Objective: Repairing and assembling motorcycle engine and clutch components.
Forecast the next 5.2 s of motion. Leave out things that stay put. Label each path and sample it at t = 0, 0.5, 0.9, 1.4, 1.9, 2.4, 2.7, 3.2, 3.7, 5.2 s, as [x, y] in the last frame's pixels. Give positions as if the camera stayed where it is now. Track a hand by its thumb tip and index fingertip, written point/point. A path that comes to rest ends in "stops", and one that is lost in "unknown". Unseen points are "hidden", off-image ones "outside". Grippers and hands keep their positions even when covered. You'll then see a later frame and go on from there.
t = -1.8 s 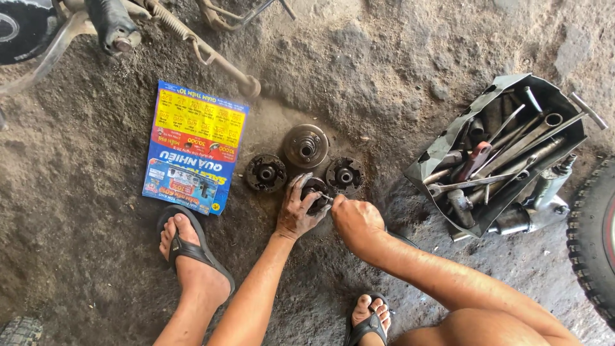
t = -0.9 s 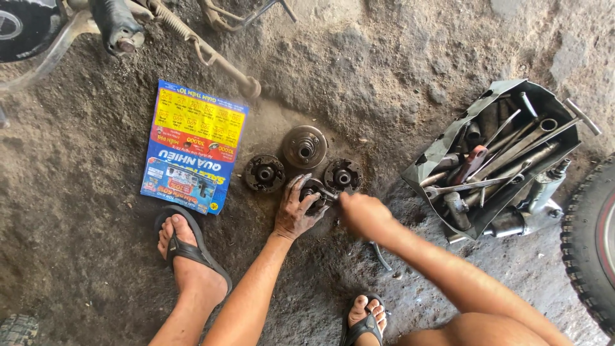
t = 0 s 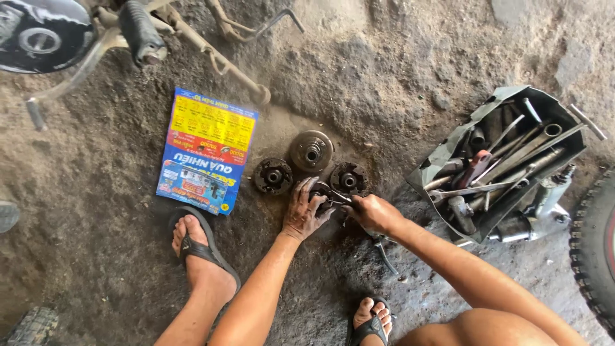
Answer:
long-nose pliers: [348, 201] [345, 201] [344, 201] [343, 211] [338, 219] [342, 210] [336, 206] [347, 214] [353, 204] [341, 207]
left hand: [330, 208]/[323, 196] [331, 207]/[322, 197] [330, 211]/[320, 196] [326, 209]/[320, 195] [321, 212]/[317, 200] [323, 211]/[320, 199] [320, 216]/[318, 200] [324, 213]/[316, 187] [319, 218]/[316, 191] [327, 218]/[323, 181]
right hand: [346, 210]/[356, 206] [345, 210]/[351, 210] [341, 208]/[351, 207] [338, 216]/[345, 216] [330, 219]/[330, 224] [334, 211]/[346, 220] [335, 214]/[347, 211] [346, 222]/[361, 218] [352, 212]/[366, 211] [339, 211]/[348, 222]

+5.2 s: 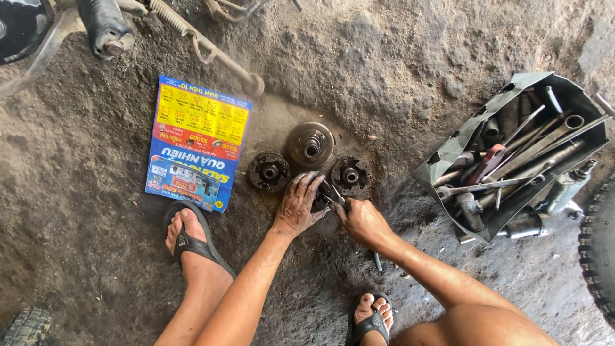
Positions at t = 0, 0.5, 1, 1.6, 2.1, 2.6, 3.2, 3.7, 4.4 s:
long-nose pliers: [339, 202] [332, 210] [347, 201] [338, 203] [331, 199] [330, 200] [331, 206] [337, 207] [354, 209]
left hand: [324, 212]/[322, 175] [323, 212]/[320, 176] [327, 208]/[324, 195] [328, 208]/[322, 193] [325, 209]/[322, 193] [326, 209]/[322, 195] [326, 209]/[322, 195] [324, 208]/[320, 196] [321, 209]/[317, 183]
right hand: [337, 206]/[346, 217] [329, 216]/[334, 214] [348, 209]/[362, 207] [354, 212]/[356, 207] [348, 212]/[349, 206] [348, 215]/[351, 211] [348, 222]/[351, 217] [341, 217]/[346, 208] [359, 219]/[371, 218]

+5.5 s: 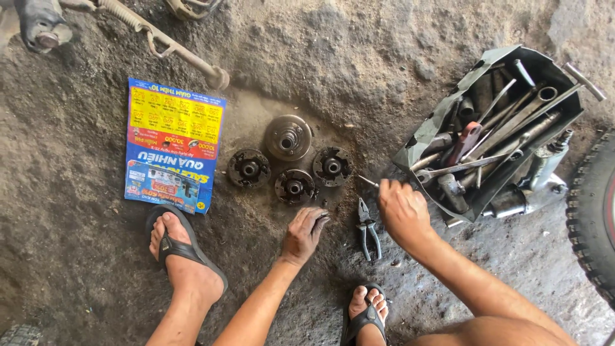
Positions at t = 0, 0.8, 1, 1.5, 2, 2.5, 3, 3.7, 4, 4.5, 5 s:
long-nose pliers: [376, 185] [384, 184] [384, 184] [384, 184] [381, 178] [379, 186] [319, 194] [341, 180] [358, 179] [340, 194] [327, 195]
small clutch spring: hidden [337, 211] [333, 209] [319, 214] hidden hidden hidden hidden hidden [332, 208] hidden
left hand: [327, 220]/[324, 212] [331, 216]/[333, 209] [325, 211]/[329, 207] [325, 216]/[322, 215] [308, 196]/[301, 196] [308, 196]/[301, 198] [308, 196]/[300, 199] [313, 201]/[306, 199] [327, 204]/[321, 196] [336, 214]/[332, 204] [296, 188]/[290, 181]
right hand: [388, 197]/[389, 192] [346, 212]/[343, 212] [341, 212]/[339, 211] [345, 219]/[342, 205] [376, 199]/[384, 174] [389, 203]/[389, 177] [331, 215]/[322, 188] [351, 198]/[345, 177] [358, 191]/[356, 186] [344, 208]/[341, 198] [323, 212]/[319, 207]

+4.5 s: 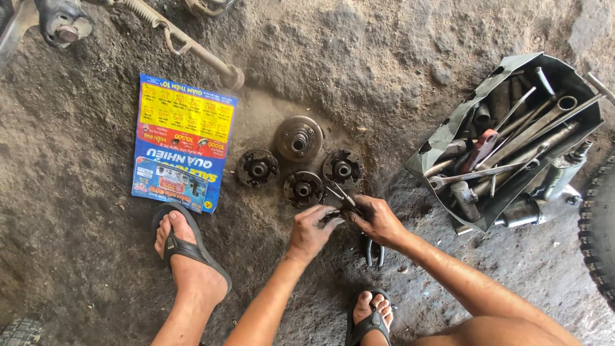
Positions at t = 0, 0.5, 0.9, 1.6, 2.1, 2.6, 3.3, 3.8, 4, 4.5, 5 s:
long-nose pliers: [349, 202] [336, 201] [346, 194] [337, 205] [323, 202] [330, 203] [365, 189] [360, 194] [359, 196] [333, 205] [356, 187]
small clutch spring: [338, 214] hidden hidden hidden hidden hidden hidden [346, 211] [339, 211] [290, 184] [284, 187]
left hand: [342, 220]/[338, 211] [303, 193]/[298, 185] [284, 196]/[280, 195] [311, 202]/[308, 203] [309, 206]/[305, 203] [313, 204]/[306, 200] [346, 217]/[343, 206] [344, 218]/[345, 212] [336, 215]/[333, 209] [288, 187]/[285, 180] [282, 191]/[279, 189]
right hand: [350, 215]/[348, 205] [329, 218]/[326, 213] [336, 209]/[334, 204] [335, 220]/[335, 205] [335, 216]/[338, 209] [341, 219]/[344, 208] [361, 202]/[360, 194] [352, 216]/[351, 209] [348, 216]/[347, 204] [324, 227]/[323, 221] [345, 208]/[347, 202]

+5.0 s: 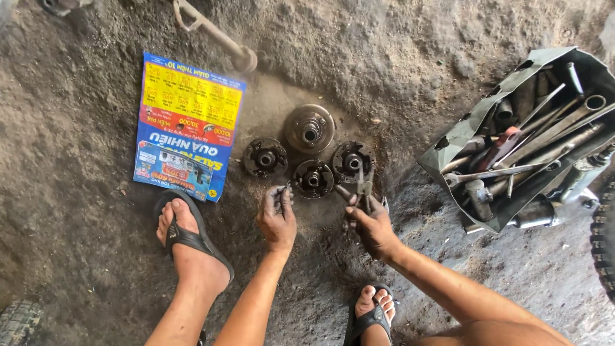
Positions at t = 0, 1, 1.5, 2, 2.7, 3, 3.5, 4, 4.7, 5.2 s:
long-nose pliers: [364, 190] [362, 209] [360, 207] [358, 210] [331, 201] [335, 205] [335, 204] [351, 205] [335, 204] [333, 201]
small clutch spring: [287, 186] [311, 191] [310, 193] [310, 195] hidden hidden hidden hidden hidden hidden
left hand: [286, 191]/[283, 188] [312, 195]/[308, 190] [312, 198]/[309, 195] [312, 201]/[310, 196] [313, 200]/[310, 194] [312, 201]/[310, 194] [312, 204]/[310, 197] [314, 201]/[295, 188] [331, 201]/[304, 170] [326, 204]/[297, 169]
right hand: [349, 209]/[352, 203] [354, 226]/[353, 223] [352, 223]/[351, 221] [349, 225]/[350, 220] [335, 214]/[341, 217] [342, 220]/[346, 220] [343, 221]/[345, 219] [357, 222]/[361, 220] [347, 217]/[354, 213] [343, 213]/[348, 210]

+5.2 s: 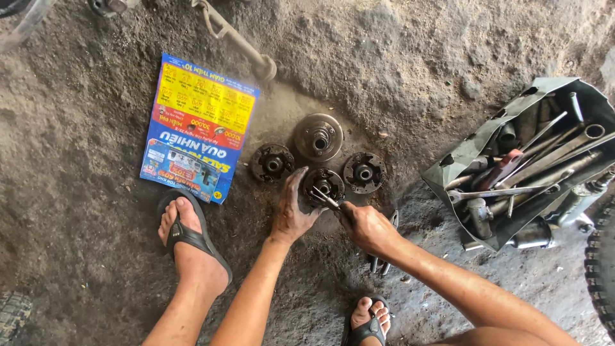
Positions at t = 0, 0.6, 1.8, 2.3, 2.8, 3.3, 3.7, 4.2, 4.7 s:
long-nose pliers: [333, 205] [331, 197] [321, 200] [311, 194] hidden hidden hidden hidden [361, 207]
round clutch shoe assembly: [323, 188] [326, 190] [329, 192] [326, 186] [324, 191] [322, 196] [320, 201] [325, 190] [332, 196]
left hand: [326, 207]/[302, 169] [328, 204]/[305, 172] [316, 197]/[311, 178] [313, 197]/[307, 182] [311, 187]/[305, 187] [318, 195]/[312, 189] [311, 196]/[307, 192] [322, 196]/[313, 192] [335, 214]/[332, 176]
right hand: [342, 217]/[347, 215] [337, 204]/[348, 204] [342, 217]/[342, 215] [328, 206]/[334, 210] [318, 200]/[319, 197] [316, 200]/[320, 197] [316, 200]/[315, 195] [339, 208]/[340, 206] [361, 222]/[363, 220]

